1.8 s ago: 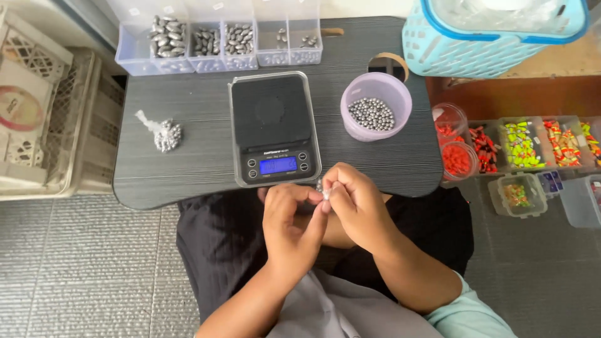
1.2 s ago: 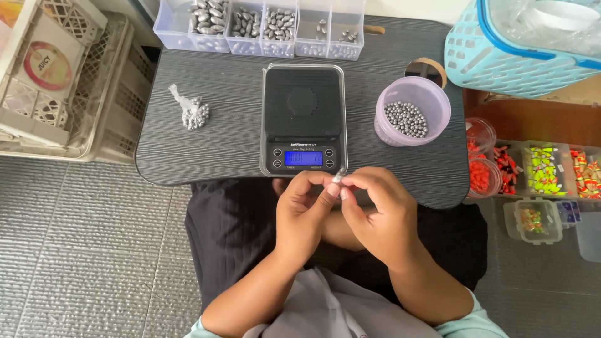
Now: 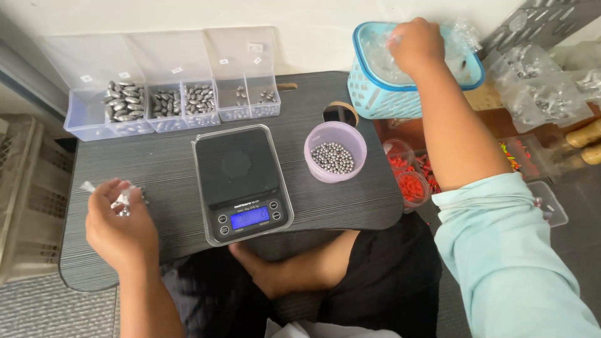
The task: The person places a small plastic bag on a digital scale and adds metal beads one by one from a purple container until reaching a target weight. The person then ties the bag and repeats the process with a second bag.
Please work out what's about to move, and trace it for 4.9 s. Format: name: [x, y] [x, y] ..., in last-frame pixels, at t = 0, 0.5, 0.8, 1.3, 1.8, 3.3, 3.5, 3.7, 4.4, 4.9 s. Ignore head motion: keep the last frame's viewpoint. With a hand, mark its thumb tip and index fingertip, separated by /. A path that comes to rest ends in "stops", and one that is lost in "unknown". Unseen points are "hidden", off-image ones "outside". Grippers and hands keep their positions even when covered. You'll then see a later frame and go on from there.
open clear plastic bag: hidden [298, 151] [286, 178] [258, 183] [260, 187] [226, 145] [196, 137] [189, 161] [214, 196] [253, 199]
left hand: [131, 192]/[117, 185] [279, 182]/[263, 151] [267, 185]/[264, 199] [255, 208]/[220, 207] [260, 208]/[252, 199] [208, 143]/[224, 138] [184, 142]/[194, 125] [224, 188]/[226, 177] [259, 222]/[273, 205] [230, 199]/[246, 190]
right hand: [390, 41]/[392, 33] [314, 136]/[321, 120] [298, 145]/[300, 155] [292, 149]/[293, 149] [294, 151]/[297, 153] [329, 159]/[330, 165] [332, 153]/[336, 162] [322, 154]/[335, 159] [331, 153]/[326, 154] [327, 154]/[322, 151]

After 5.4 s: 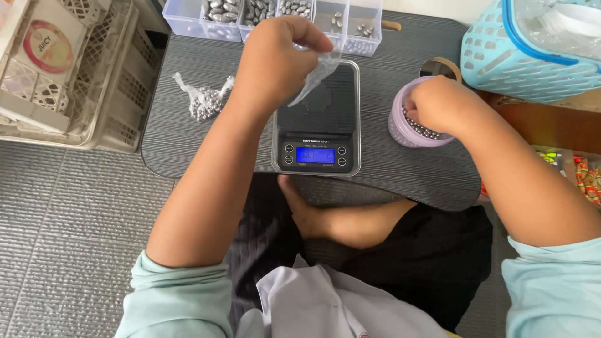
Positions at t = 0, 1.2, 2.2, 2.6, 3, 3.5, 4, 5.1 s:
open clear plastic bag: [316, 75] [330, 141] [343, 64] [334, 61] [323, 63] [316, 76] [334, 91] [324, 67]
left hand: [299, 63]/[328, 54] [304, 136]/[325, 126] [323, 65]/[347, 44] [315, 67]/[339, 44] [315, 56]/[328, 32] [299, 101]/[298, 66] [306, 97]/[305, 74] [298, 92]/[297, 81]
right hand: [415, 114]/[420, 120] [435, 97]/[425, 83] [368, 40]/[370, 12] [345, 54]/[333, 23] [334, 74]/[336, 59] [321, 61]/[312, 48] [428, 115]/[420, 114] [429, 74]/[426, 67]

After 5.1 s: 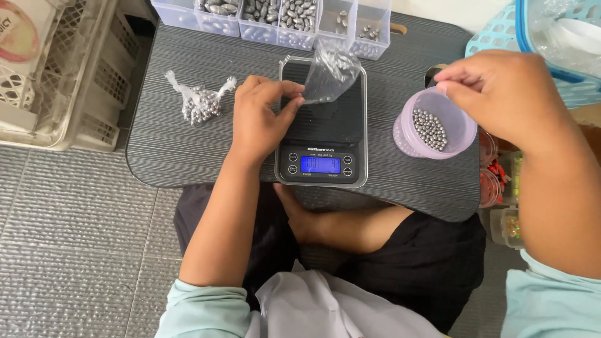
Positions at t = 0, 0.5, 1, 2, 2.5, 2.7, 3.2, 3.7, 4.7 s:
open clear plastic bag: [331, 73] [327, 79] [330, 112] [335, 90] [329, 83] [325, 102] [316, 87] [315, 94] [331, 77]
left hand: [301, 99]/[301, 87] [299, 98]/[299, 89] [299, 99]/[299, 87] [340, 78]/[339, 76] [335, 94]/[331, 75] [316, 109]/[309, 89] [306, 94]/[299, 86] [306, 95]/[300, 87] [310, 103]/[312, 89]
right hand: [441, 87]/[437, 79] [353, 65]/[342, 63] [406, 77]/[404, 76] [426, 130]/[417, 130] [421, 120]/[422, 125] [431, 104]/[430, 100] [341, 65]/[333, 59] [325, 97]/[331, 100] [363, 74]/[357, 75]

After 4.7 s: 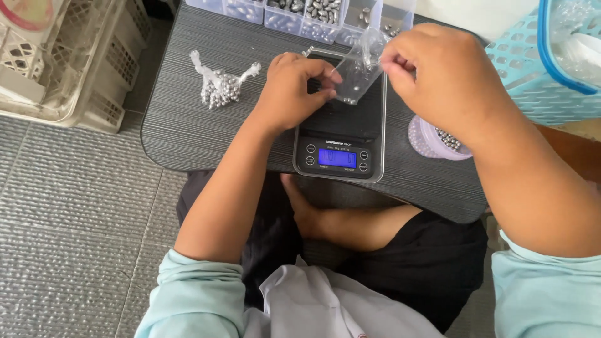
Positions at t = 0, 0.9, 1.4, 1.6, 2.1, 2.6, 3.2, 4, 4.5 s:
open clear plastic bag: [358, 69] [369, 69] [370, 68] [375, 69] [362, 65] [357, 62] [356, 64] [356, 69] [358, 64]
left hand: [334, 94]/[338, 80] [366, 61]/[368, 49] [365, 61]/[365, 51] [368, 64]/[369, 55] [357, 78]/[353, 30] [341, 75]/[338, 67] [334, 75]/[333, 66] stops
right hand: [395, 67]/[388, 67] [420, 46]/[421, 40] [444, 40]/[441, 50] [460, 115]/[450, 116] [439, 131]/[433, 135] [440, 130]/[434, 132] [429, 41]/[429, 42] [377, 43]/[380, 39] [441, 67]/[442, 69]

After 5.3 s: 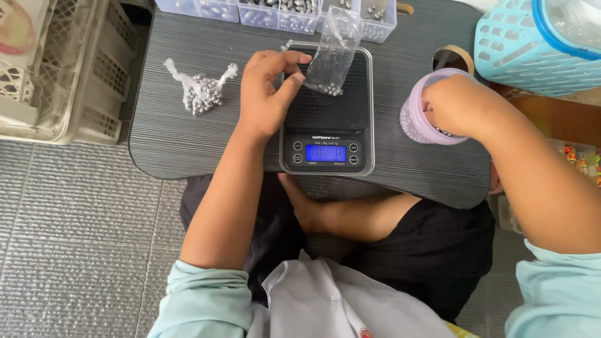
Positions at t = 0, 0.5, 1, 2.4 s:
left hand: [298, 76]/[309, 63] [288, 68]/[299, 58] stops
right hand: [433, 113]/[427, 121] [446, 87]/[443, 87] [359, 20]/[354, 14] [440, 111]/[430, 101]

